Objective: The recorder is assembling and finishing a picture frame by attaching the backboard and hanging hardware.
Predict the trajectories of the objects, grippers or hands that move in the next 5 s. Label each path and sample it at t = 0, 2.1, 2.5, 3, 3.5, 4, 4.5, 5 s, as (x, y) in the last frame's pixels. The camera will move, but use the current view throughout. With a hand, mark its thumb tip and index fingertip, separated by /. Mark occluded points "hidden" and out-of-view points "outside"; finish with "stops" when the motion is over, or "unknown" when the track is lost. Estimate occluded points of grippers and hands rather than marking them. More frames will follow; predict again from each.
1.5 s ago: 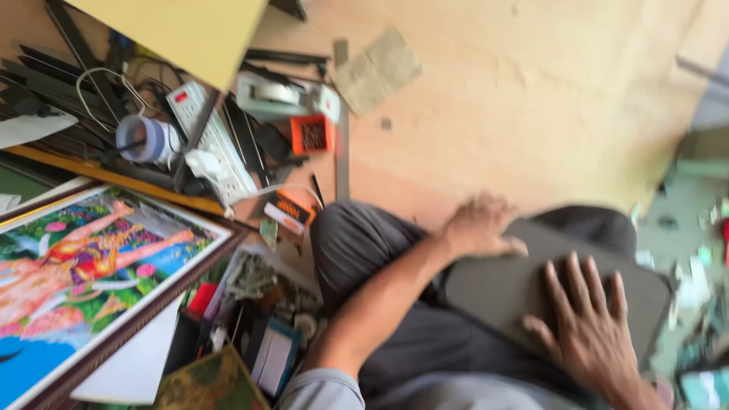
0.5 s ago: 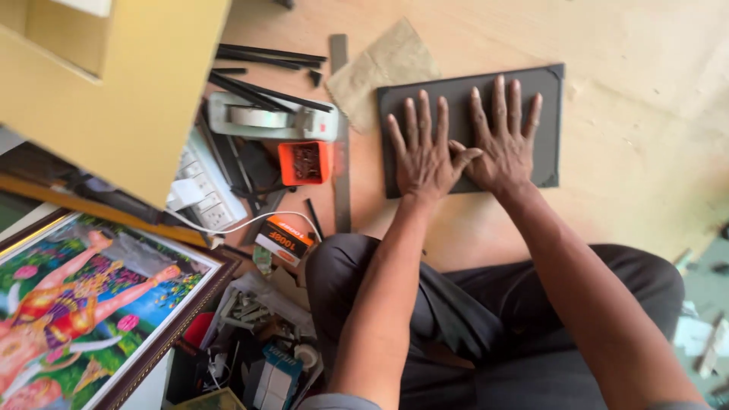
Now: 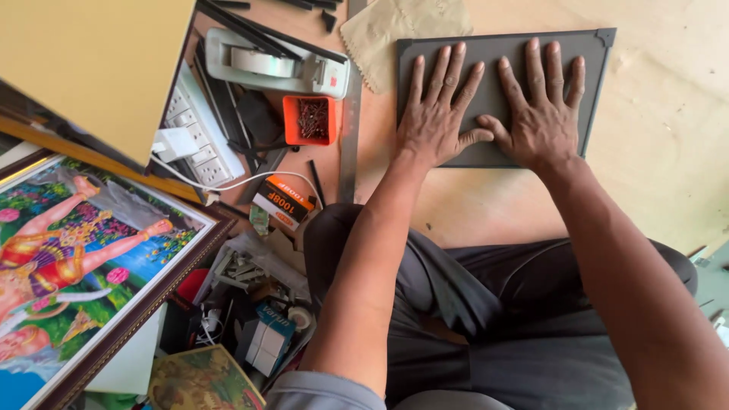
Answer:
small black-backed picture frame: (501, 99) (431, 28) (450, 19) (473, 8) outside (486, 46) (465, 64) (507, 43)
left hand: (494, 133)/(479, 61) (408, 101)/(390, 31) unknown

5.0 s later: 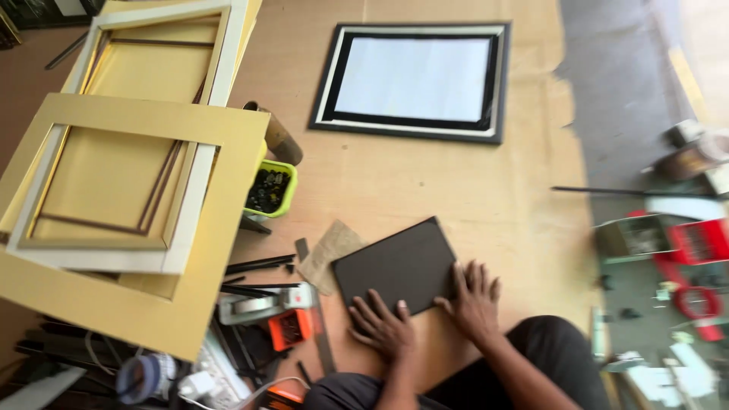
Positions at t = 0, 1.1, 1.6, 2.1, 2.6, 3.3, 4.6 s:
small black-backed picture frame: (396, 271) (572, 376) outside outside outside outside outside
left hand: (398, 302)/(366, 290) outside/(470, 396) outside outside outside outside outside/(515, 355)
right hand: (430, 300)/(447, 260) (686, 365)/(680, 365) outside outside outside outside unknown

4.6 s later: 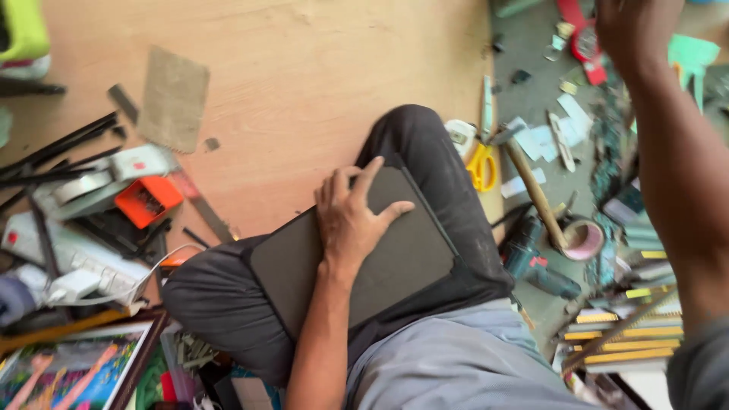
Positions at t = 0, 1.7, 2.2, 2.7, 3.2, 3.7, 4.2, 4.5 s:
small black-backed picture frame: (353, 251) hidden hidden (328, 257) (336, 267) (358, 257) (381, 274) (384, 275)
small black hanger piece: hidden hidden hidden hidden (388, 72) (488, 98) (504, 159) (469, 193)

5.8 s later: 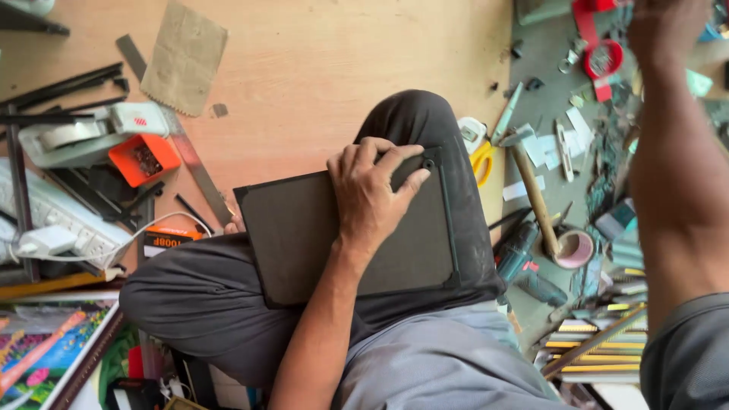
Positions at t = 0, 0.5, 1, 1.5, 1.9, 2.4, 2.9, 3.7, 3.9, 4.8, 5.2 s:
cordless drill: (519, 260) (519, 260) (519, 260) (519, 260) (519, 260) (519, 260) (519, 260) (519, 260) (522, 251) (529, 235) (518, 238)
small silver screw: hidden hidden hidden hidden (442, 174) (435, 157) (431, 159) (423, 161) stops
left hand: (426, 176)/(417, 152) (417, 177)/(413, 159) (419, 183)/(408, 146) (426, 170)/(412, 143) (425, 168)/(411, 144) (424, 169)/(410, 144) (422, 171)/(410, 147) (422, 167)/(417, 153) (421, 166)/(410, 148) (420, 162)/(416, 153) (427, 168)/(415, 161)

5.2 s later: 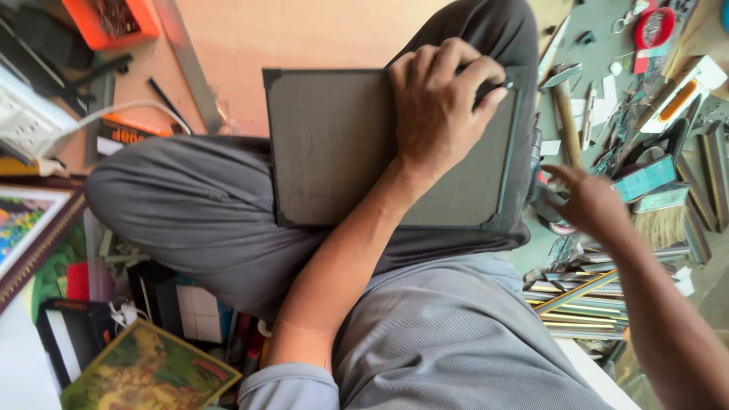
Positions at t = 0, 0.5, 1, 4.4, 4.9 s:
small black-backed picture frame: (394, 148) (390, 147) (392, 146) (376, 141) (373, 132)
cordless drill: (541, 191) (527, 181) stops
small black hanger piece: (506, 85) (505, 78) hidden hidden (478, 66)
left hand: (507, 94)/(499, 81) (502, 90)/(495, 72) (499, 91)/(494, 69) (472, 77)/(472, 57) (474, 76)/(471, 57)
right hand: (543, 197)/(555, 158) (512, 89)/(517, 75) (520, 87)/(506, 63) unknown

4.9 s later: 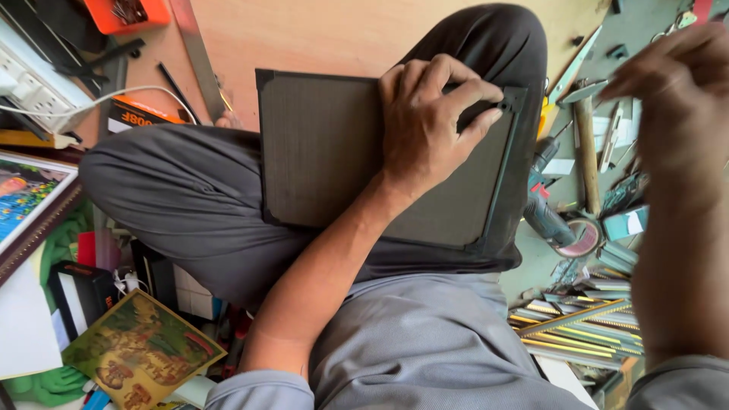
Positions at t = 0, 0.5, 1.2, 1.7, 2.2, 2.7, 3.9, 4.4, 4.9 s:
cordless drill: (540, 203) (540, 203) (540, 203) (540, 192) (659, 196) (692, 145) hidden hidden hidden
left hand: (496, 114)/(495, 97) (497, 117)/(494, 97) (493, 121)/(496, 99) (491, 117)/(489, 100) (491, 119)/(495, 105) (493, 119)/(499, 99) (497, 121)/(499, 103) (505, 123)/(507, 109) (506, 123)/(508, 108)
right hand: (656, 68)/(644, 77) (515, 106)/(518, 115) (511, 112)/(529, 114) (524, 230)/(550, 191) (605, 220)/(623, 203) outside unknown

